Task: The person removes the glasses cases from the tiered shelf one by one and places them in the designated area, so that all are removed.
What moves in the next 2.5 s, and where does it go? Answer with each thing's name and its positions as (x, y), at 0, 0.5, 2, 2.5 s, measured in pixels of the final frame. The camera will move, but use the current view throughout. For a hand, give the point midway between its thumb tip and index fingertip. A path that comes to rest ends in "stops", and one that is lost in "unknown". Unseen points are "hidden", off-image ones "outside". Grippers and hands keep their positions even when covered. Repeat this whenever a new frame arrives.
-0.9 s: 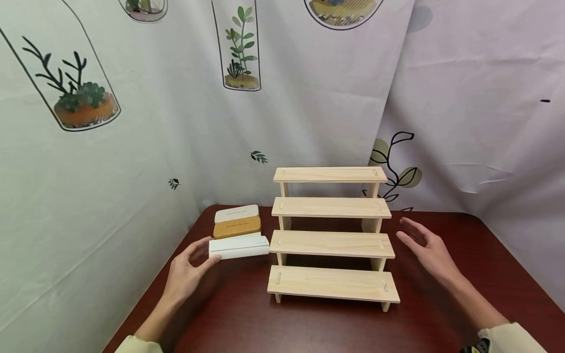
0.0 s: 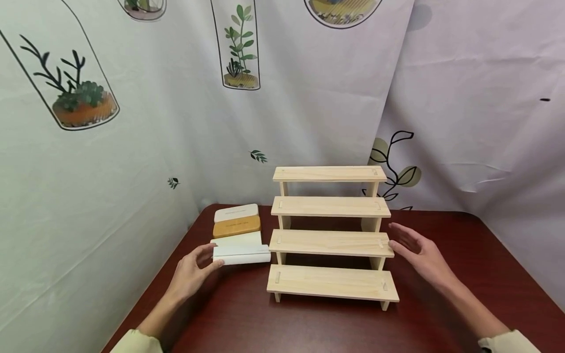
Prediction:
left hand: (213, 255) (211, 261) (210, 267) (208, 267)
right hand: (391, 235) (386, 242) stops

